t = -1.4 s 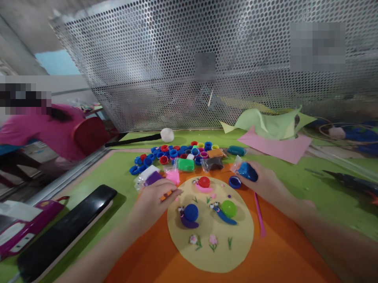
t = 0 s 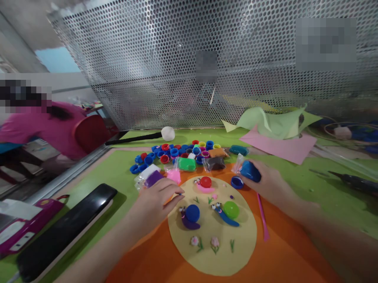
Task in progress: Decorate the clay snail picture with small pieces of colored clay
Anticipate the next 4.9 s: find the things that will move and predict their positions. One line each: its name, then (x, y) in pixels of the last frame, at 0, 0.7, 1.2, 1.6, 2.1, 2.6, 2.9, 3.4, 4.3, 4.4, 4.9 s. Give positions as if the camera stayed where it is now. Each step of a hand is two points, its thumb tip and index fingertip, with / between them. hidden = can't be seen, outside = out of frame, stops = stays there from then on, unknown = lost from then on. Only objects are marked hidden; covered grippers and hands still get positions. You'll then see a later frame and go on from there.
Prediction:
blue clay packet in clear wrapper: (249, 171) (229, 227) (224, 231) (223, 232) (225, 242) (245, 185) (253, 170) (250, 172) (244, 174) stops
tiny blue clay bit: hidden hidden hidden hidden hidden (193, 207) (184, 206) (194, 219) (200, 229) (210, 245) (214, 248)
left hand: (180, 194)/(182, 195) (206, 230)/(209, 233) (208, 232)/(210, 236) (210, 233)/(209, 238) (211, 245)/(209, 254) (192, 210)/(189, 210) (195, 216)/(179, 208) (193, 214)/(182, 214) (205, 231)/(201, 230) (210, 245)/(206, 245) (213, 254)/(209, 251)
right hand: (241, 174)/(244, 163) (225, 231)/(219, 204) (224, 234)/(217, 210) (225, 236)/(218, 213) (231, 239)/(218, 218) (237, 188)/(239, 173) (243, 170)/(246, 163) (242, 172)/(245, 166) (230, 191)/(225, 184) (216, 235)/(210, 240) (221, 242)/(213, 252)

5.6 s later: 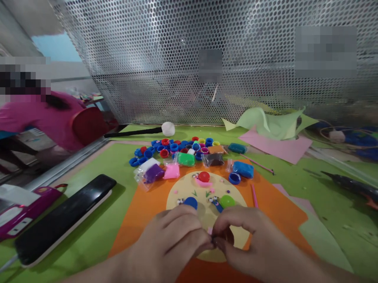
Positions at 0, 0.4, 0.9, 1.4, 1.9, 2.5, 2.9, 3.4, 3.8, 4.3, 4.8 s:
tiny blue clay bit: (213, 240) (195, 205) (192, 202) (179, 191) hidden hidden hidden hidden hidden hidden hidden
left hand: (209, 243)/(208, 245) (190, 205)/(188, 205) (192, 205)/(188, 204) (180, 193)/(179, 185) (177, 184)/(176, 185) (179, 181)/(182, 184) (179, 180)/(178, 187) (181, 181)/(183, 185) (184, 183)/(180, 187) (182, 183)/(180, 185) (185, 178)/(187, 181)
right hand: (223, 237)/(219, 246) (238, 187)/(244, 208) (227, 193)/(228, 199) (229, 191)/(232, 201) (233, 175)/(232, 180) (237, 172)/(241, 182) (236, 177)/(240, 187) stops

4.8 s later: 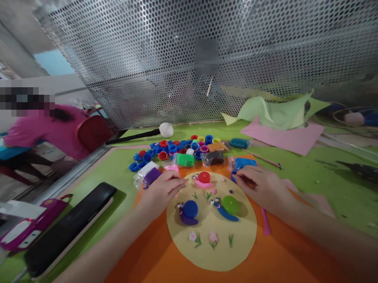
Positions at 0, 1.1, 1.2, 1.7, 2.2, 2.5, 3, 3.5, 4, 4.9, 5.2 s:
blue clay packet in clear wrapper: (245, 164) (245, 164) (245, 164) (245, 164) (245, 164) (245, 164) (245, 164) (245, 164) (243, 163) (209, 205) (208, 206)
left hand: (183, 181)/(186, 184) (172, 187)/(182, 168) (171, 188)/(181, 167) (170, 190)/(180, 167) (176, 190)/(183, 172) (215, 243)/(208, 213) (204, 228)/(206, 217) (158, 194)/(159, 186) (169, 194)/(169, 182) (176, 206)/(180, 206) (177, 207)/(182, 208)
right hand: (238, 175)/(243, 185) (239, 176)/(243, 186) (239, 176)/(243, 186) (239, 176)/(238, 181) (237, 175)/(234, 179) (210, 236)/(217, 245) (217, 231)/(223, 254) (246, 162)/(240, 160) (245, 168)/(242, 157) (221, 213)/(210, 193) (221, 215)/(210, 195)

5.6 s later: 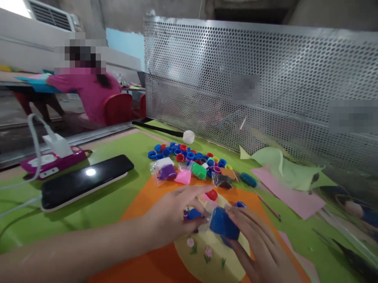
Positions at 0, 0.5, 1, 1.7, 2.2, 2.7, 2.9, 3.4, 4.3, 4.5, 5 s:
blue clay packet in clear wrapper: (223, 223) (219, 226) (220, 227) (231, 220) (238, 217) (244, 196) (250, 190) (251, 191) (250, 193) stops
small blue clay piece: hidden hidden hidden hidden (209, 209) (205, 202) (205, 208) (200, 218) (200, 215) (200, 212) (200, 206)
left hand: (203, 218)/(213, 189) (199, 221)/(212, 184) (197, 220)/(211, 192) (204, 210)/(207, 202) (206, 209)/(206, 171) (202, 203)/(210, 176) (201, 205)/(210, 177) (208, 221)/(209, 187) (208, 213)/(212, 215) (207, 200)/(202, 217) (206, 204)/(207, 204)
right hand: (235, 235)/(227, 216) (231, 239)/(223, 220) (236, 240)/(222, 221) (242, 233)/(237, 214) (248, 230)/(248, 207) (247, 205)/(250, 193) (251, 198)/(255, 189) (252, 198)/(255, 189) (249, 200)/(251, 190) stops

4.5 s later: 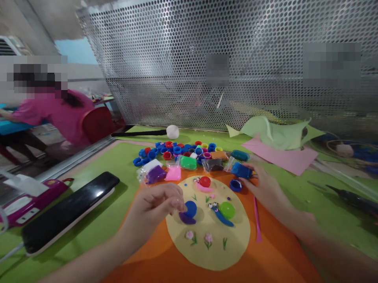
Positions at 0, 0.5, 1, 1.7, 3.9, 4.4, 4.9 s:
small blue clay piece: (190, 206) (190, 200) (226, 219) hidden (242, 219) stops
left hand: (183, 197)/(183, 214) (187, 200)/(188, 199) (225, 218)/(230, 223) (228, 210)/(262, 195) unknown
right hand: (241, 176)/(242, 166) (240, 176)/(242, 166) (238, 172)/(238, 165) (235, 171)/(235, 163) (241, 179)/(239, 168) stops

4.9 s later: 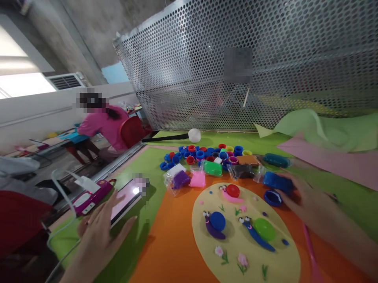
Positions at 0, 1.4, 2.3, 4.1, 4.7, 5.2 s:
blue clay packet in clear wrapper: (277, 182) (277, 182) (277, 182) (257, 225) (253, 231) (257, 238)
left hand: (128, 210)/(121, 191) (107, 222)/(100, 202) (119, 219)/(103, 193) (239, 237)/(210, 175) (240, 229)/(202, 167) (243, 234)/(216, 179)
right hand: (279, 189)/(277, 177) (278, 189)/(276, 177) (281, 189)/(276, 177) (264, 235)/(248, 216) (270, 245)/(251, 233) (271, 246)/(246, 230)

